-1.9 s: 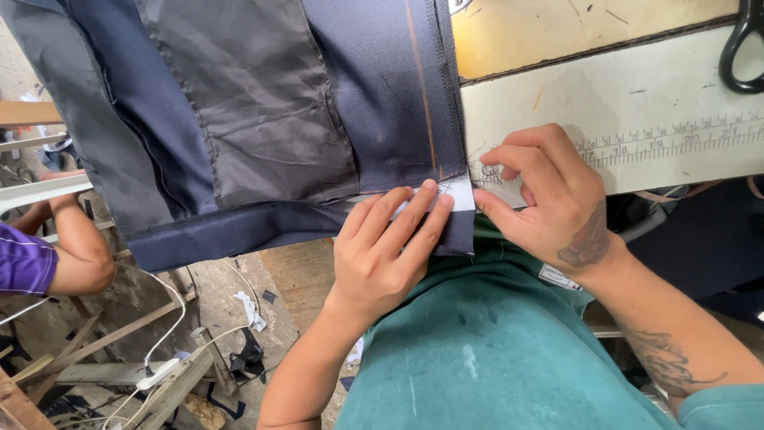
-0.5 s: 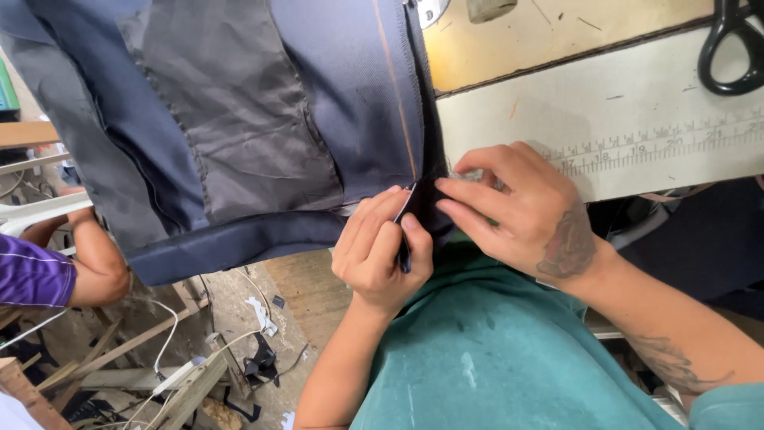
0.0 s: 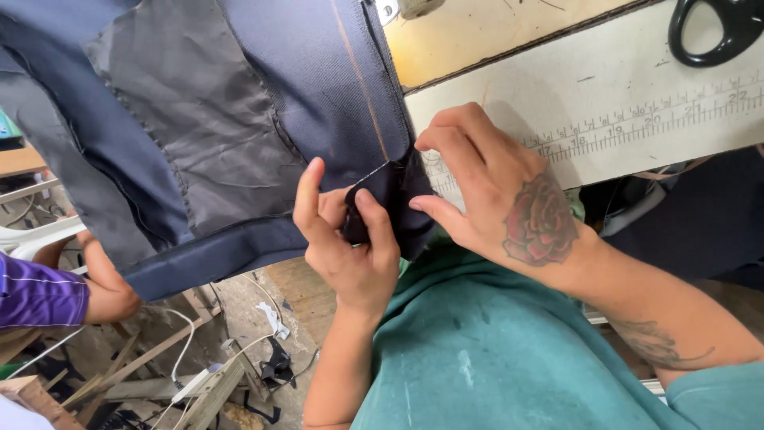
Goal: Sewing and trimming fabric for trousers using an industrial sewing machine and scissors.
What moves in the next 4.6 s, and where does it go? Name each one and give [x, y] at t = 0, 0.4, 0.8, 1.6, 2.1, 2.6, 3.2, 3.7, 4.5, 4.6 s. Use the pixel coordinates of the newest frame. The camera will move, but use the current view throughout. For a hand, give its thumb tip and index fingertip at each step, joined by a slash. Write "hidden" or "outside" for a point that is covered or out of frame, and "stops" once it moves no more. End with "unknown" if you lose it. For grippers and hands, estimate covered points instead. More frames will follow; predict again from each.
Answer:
navy blue trousers: [221, 143] [220, 149] [225, 155] [217, 157] [216, 155] [220, 153] [225, 147] [250, 119] [264, 119] [264, 117]
left hand: [356, 197]/[317, 172] [361, 208]/[344, 187] [391, 213]/[391, 190] [385, 231]/[397, 193] [393, 232]/[397, 194] [395, 239]/[400, 193] [412, 211]/[399, 203] [389, 204]/[381, 212] [395, 197]/[392, 200] [394, 197]/[389, 200]
right hand: [415, 207]/[427, 149] [427, 142]/[442, 146] [490, 122]/[490, 129] [423, 200]/[425, 196] [423, 200]/[428, 196] [423, 195]/[429, 197] [424, 196]/[428, 194] [428, 193]/[444, 189] [439, 184]/[459, 194] [441, 182]/[460, 193]

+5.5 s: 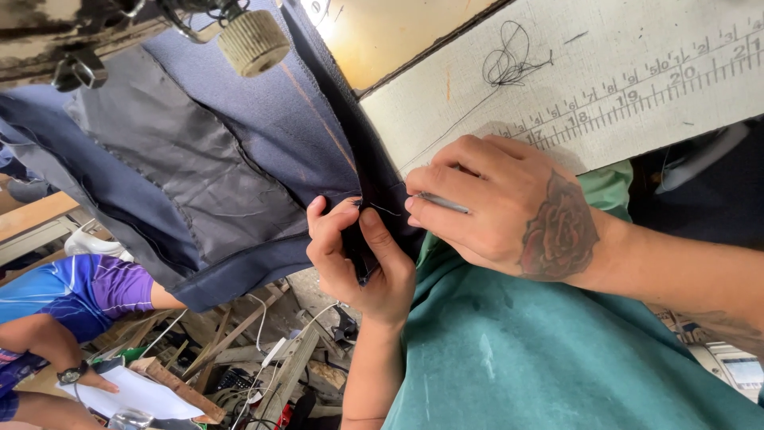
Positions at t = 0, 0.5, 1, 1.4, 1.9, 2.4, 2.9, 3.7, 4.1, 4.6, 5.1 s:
navy blue trousers: [201, 165] [201, 167] [204, 164] [201, 165] [190, 168] [181, 186] [178, 186] [184, 196] [172, 211] [184, 203] [175, 206]
left hand: [365, 216]/[353, 219] [365, 215]/[347, 211] [366, 219]/[347, 213] [366, 218]/[337, 213] [389, 232]/[380, 202] [375, 235]/[377, 199] [372, 245]/[377, 198] [391, 261]/[375, 210] [309, 225]/[294, 197] [310, 95]/[319, 101] [291, 72]/[303, 111]
right hand: [416, 185]/[429, 201] [412, 193]/[431, 202] [410, 203]/[427, 201] [417, 198]/[420, 202] [403, 201]/[410, 199] [397, 213]/[399, 201] [399, 214]/[406, 204] [397, 231]/[379, 207] [410, 235]/[389, 206] [418, 227]/[391, 211] [408, 225]/[390, 214]

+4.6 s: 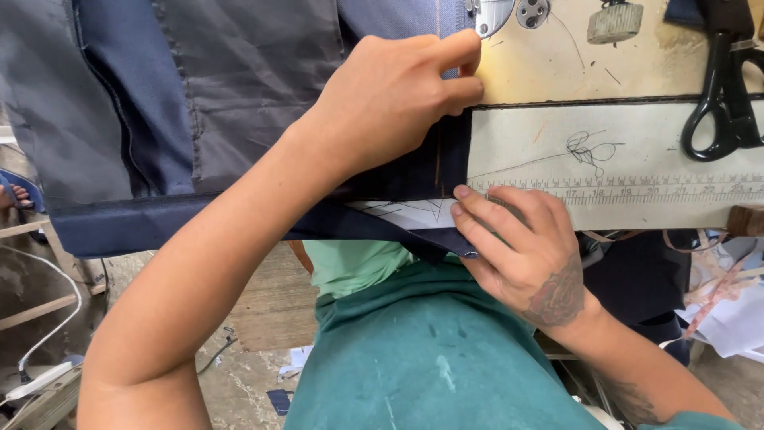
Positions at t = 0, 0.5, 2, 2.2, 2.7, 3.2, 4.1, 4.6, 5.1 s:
navy blue trousers: [239, 113] [240, 111] outside outside outside outside outside outside outside
left hand: [437, 90]/[451, 98] [463, 65]/[451, 97] outside outside [466, 7]/[434, 31] [461, 31]/[459, 19] [459, 15]/[450, 15] outside/[446, 4] [472, 43]/[460, 10]
right hand: [465, 234]/[458, 211] [459, 230]/[459, 213] [488, 86]/[506, 89] [491, 84]/[504, 81] [499, 81]/[490, 47] [503, 82]/[492, 48] [504, 73]/[494, 36] [500, 66]/[493, 32] [512, 56]/[484, 40]

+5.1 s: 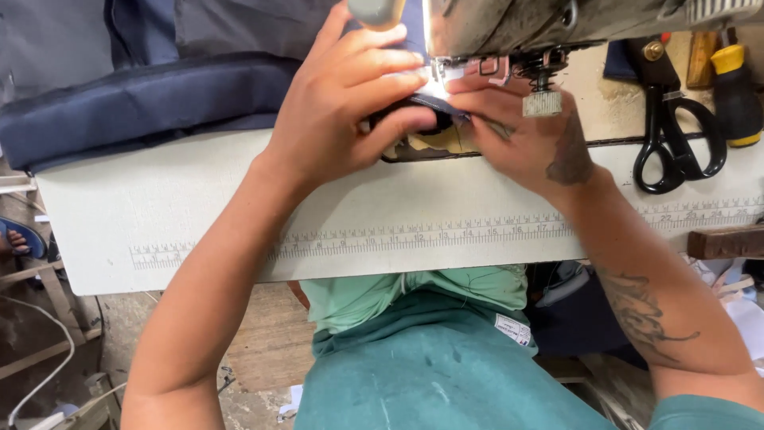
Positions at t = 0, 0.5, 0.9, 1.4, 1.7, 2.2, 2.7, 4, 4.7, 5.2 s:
navy blue trousers: [197, 54] [193, 78] [196, 84] [194, 85] [190, 92] [191, 86] [193, 73] [202, 79] [208, 59] [217, 60]
left hand: [434, 111]/[422, 84] [405, 105]/[397, 133] [432, 147]/[427, 156] [390, 125]/[410, 111] [398, 126]/[416, 105] [390, 115]/[414, 99] [405, 101]/[416, 78] [400, 97]/[407, 116] [414, 106]/[406, 128] [419, 133]/[415, 134]
right hand: [477, 110]/[450, 99] [467, 111]/[452, 89] [445, 144]/[448, 143] [449, 134]/[444, 140] [444, 136]/[442, 139] [437, 134]/[439, 128] [444, 115]/[442, 114] [456, 104]/[454, 121] [459, 113]/[465, 126] [468, 143]/[457, 132]

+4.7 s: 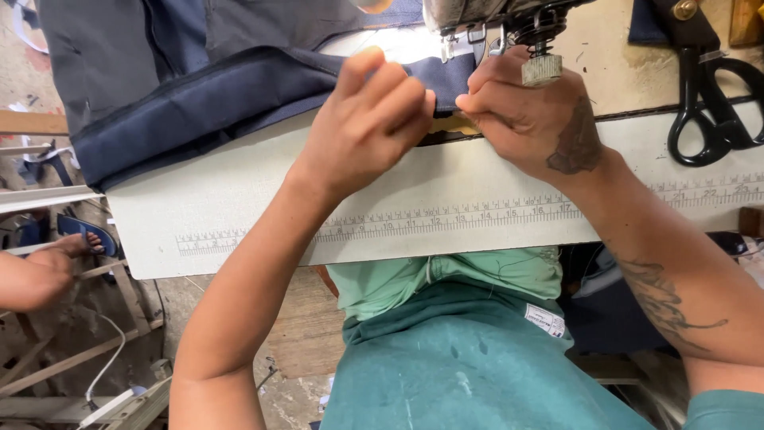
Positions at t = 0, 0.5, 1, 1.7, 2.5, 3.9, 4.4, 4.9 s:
navy blue trousers: [227, 60] [235, 60] [231, 61] [215, 80] [226, 67] [181, 75] hidden hidden
left hand: [417, 89]/[412, 111] [426, 117]/[423, 118] [425, 104]/[418, 126] [416, 119]/[437, 109] [413, 124]/[438, 88] [381, 16]/outside unknown
right hand: [470, 96]/[476, 108] [478, 124]/[466, 114] [477, 126]/[470, 123] [483, 127]/[461, 122] [479, 119]/[461, 101] unknown

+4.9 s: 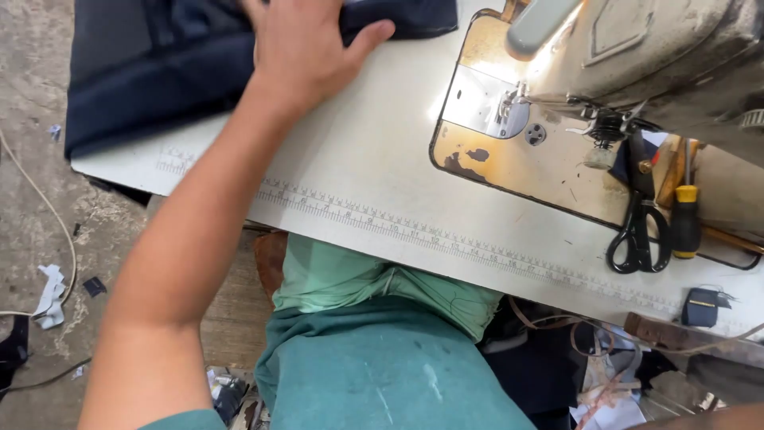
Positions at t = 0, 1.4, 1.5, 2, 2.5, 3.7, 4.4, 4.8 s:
navy blue trousers: hidden [216, 127] [216, 124] [209, 126] [196, 178] [273, 173] [281, 158] [294, 145]
black tailor's scissors: [640, 203] [442, 239] [450, 236] [588, 245] [620, 220] stops
right hand: [732, 282]/[737, 268] [457, 313]/[451, 260] [451, 308]/[463, 253] [563, 296]/[595, 265] [374, 279]/[361, 159] [476, 195]/[462, 171] [505, 212]/[478, 188] [486, 219]/[477, 233]

